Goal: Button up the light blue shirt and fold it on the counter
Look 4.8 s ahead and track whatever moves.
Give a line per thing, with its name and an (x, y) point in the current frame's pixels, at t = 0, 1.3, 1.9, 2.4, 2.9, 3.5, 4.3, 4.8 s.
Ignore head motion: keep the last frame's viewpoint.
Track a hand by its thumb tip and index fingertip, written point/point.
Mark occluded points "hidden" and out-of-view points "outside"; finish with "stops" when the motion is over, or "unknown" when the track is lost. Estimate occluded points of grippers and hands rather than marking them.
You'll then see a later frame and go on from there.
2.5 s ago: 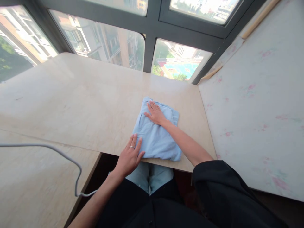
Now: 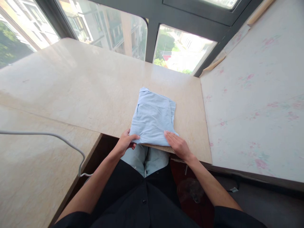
light blue button-up shirt: (153, 118) (157, 124) (157, 124) (157, 124) (160, 122) (186, 122) (192, 121) (190, 125)
left hand: (141, 137)/(137, 134) (153, 126)/(149, 113) (152, 125)/(147, 113) (152, 126)/(147, 114) (154, 125)/(150, 114) (179, 127)/(176, 115) (186, 143)/(188, 130) (178, 144)/(182, 133)
right hand: (170, 140)/(162, 134) (146, 108)/(146, 99) (146, 108)/(148, 98) (146, 107)/(148, 98) (152, 118)/(155, 109) (181, 127)/(183, 118) (188, 130)/(189, 121) (192, 134)/(194, 126)

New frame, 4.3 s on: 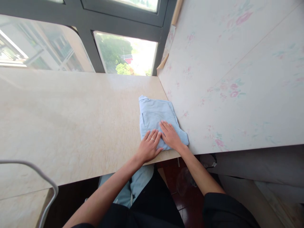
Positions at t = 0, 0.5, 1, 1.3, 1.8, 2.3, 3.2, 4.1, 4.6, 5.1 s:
left hand: (162, 148)/(161, 134) (156, 153)/(156, 139) (146, 155)/(149, 144) (117, 149)/(123, 145) (93, 147)/(98, 143) (94, 147)/(99, 144) (94, 147)/(99, 143) (95, 147)/(100, 143) (112, 146)/(115, 143) (149, 138)/(142, 130)
right hand: (160, 133)/(159, 123) (166, 135)/(165, 126) (165, 133)/(166, 125) (135, 137)/(134, 130) (108, 146)/(107, 148) (108, 147)/(107, 149) (108, 147)/(107, 149) (108, 147)/(107, 150) (127, 142)/(123, 144) (171, 125)/(172, 119)

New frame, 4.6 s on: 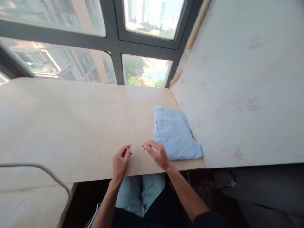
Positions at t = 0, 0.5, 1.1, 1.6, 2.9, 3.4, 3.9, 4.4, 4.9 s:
light blue button-up shirt: (174, 134) (173, 134) (141, 138) (119, 146) (113, 146) (110, 145) (99, 149) (100, 151) (93, 123)
left hand: (130, 148)/(132, 146) (164, 145)/(156, 137) (122, 153)/(119, 146) (100, 160)/(98, 152) (8, 178)/(0, 176) (126, 148)/(124, 133) (21, 165)/outside (24, 172)/(1, 176) (25, 121)/(22, 120)
right hand: (146, 146)/(142, 147) (185, 135)/(186, 129) (155, 138)/(156, 131) (133, 141)/(134, 134) (134, 138)/(136, 128) (131, 143)/(135, 129) (140, 130)/(140, 128) (134, 127)/(139, 130) (120, 88)/(123, 92)

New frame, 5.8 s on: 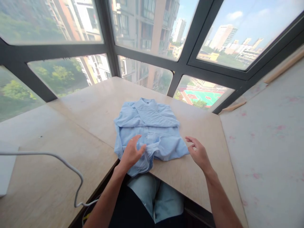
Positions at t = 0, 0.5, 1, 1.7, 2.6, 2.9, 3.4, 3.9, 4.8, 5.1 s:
light blue button-up shirt: (149, 132) (149, 133) (150, 139) (148, 138) (147, 136) stops
left hand: (144, 145)/(142, 136) (150, 152)/(154, 147) (137, 127)/(135, 119) (102, 117)/(93, 113) (151, 169)/(151, 158) (145, 170)/(149, 155) (150, 167)/(149, 157) (153, 164)/(150, 160) (151, 163)/(153, 163) (151, 163)/(154, 162)
right hand: (189, 146)/(183, 137) (157, 151)/(153, 148) (163, 126)/(163, 116) unknown

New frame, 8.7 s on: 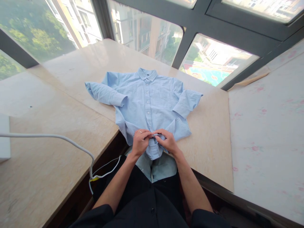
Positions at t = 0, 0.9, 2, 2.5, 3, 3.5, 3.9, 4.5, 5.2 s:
right hand: (156, 137)/(153, 134) (155, 137)/(153, 134) (156, 138)/(153, 135) (156, 138)/(154, 135) (155, 138)/(153, 135) (155, 137)/(154, 135) (156, 138)/(156, 124) (155, 138)/(154, 131) (156, 138)/(154, 132)

